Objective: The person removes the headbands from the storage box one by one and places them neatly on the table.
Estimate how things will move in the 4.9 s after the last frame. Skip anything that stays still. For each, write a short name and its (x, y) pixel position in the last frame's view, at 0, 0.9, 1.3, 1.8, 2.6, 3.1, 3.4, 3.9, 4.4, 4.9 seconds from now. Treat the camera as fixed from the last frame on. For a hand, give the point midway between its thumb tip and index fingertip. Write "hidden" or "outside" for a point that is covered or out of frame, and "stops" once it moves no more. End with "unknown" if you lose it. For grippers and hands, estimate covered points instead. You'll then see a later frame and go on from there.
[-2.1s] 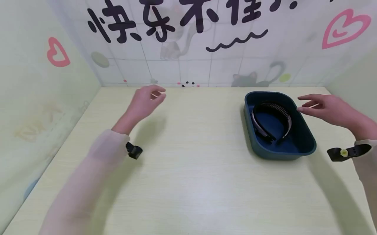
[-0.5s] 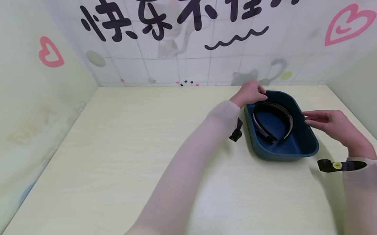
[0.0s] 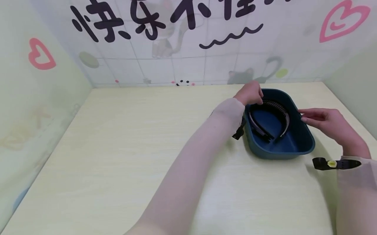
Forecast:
black headband: (269, 119) (269, 118) (268, 112) (265, 108) (245, 95) (226, 94) (215, 94) (194, 96) (173, 101) (158, 106)
left hand: (252, 101) (255, 97) (252, 92) (250, 90) (228, 76) (209, 75) (197, 76) (178, 80) (157, 86) (142, 91)

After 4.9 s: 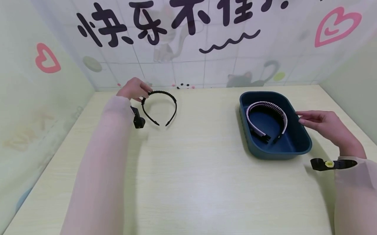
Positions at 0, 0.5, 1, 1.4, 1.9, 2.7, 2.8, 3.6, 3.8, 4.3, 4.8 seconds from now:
black headband: (159, 108) (146, 111) (141, 116) stops
left hand: (144, 94) (133, 99) (127, 104) (127, 105) (128, 105) (142, 89) (147, 87) (205, 86) (214, 87) (237, 87) (253, 95)

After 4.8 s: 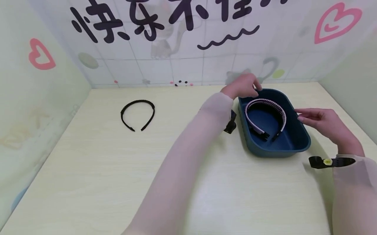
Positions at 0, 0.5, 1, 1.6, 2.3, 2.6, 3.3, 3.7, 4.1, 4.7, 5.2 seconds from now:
pink headband with black teeth: (265, 118) (265, 118) (265, 118) (266, 118) (267, 115) (266, 112) (267, 105) (259, 100) (240, 100) (213, 101) (194, 107)
left hand: (252, 92) (253, 98) (251, 103) (247, 97) (254, 96) (254, 93) (253, 84) (244, 79) (225, 80) (198, 84) (180, 91)

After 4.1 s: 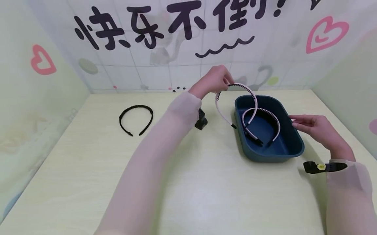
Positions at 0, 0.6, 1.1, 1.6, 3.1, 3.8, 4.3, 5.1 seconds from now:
pink headband with black teeth: (236, 105) (210, 106) (192, 112) (177, 117) (170, 118) stops
left hand: (222, 86) (196, 89) (179, 96) (164, 102) (159, 105) (164, 101) (193, 90) (223, 90)

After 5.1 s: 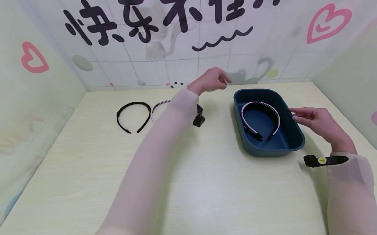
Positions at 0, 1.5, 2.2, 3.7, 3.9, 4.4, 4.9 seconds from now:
pink headband with black teeth: (260, 120) (260, 120) (260, 120) (261, 118) (261, 117) (263, 113) (260, 104)
left hand: (221, 85) (248, 97) (243, 100) (245, 97) (247, 100) (255, 93) (249, 82)

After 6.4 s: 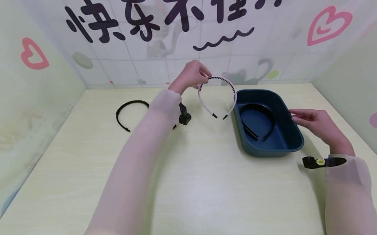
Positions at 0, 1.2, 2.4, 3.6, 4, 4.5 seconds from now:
pink headband with black teeth: (217, 97) (201, 113) stops
left hand: (202, 79) (188, 99) (189, 102) (213, 91) (233, 90) (251, 93)

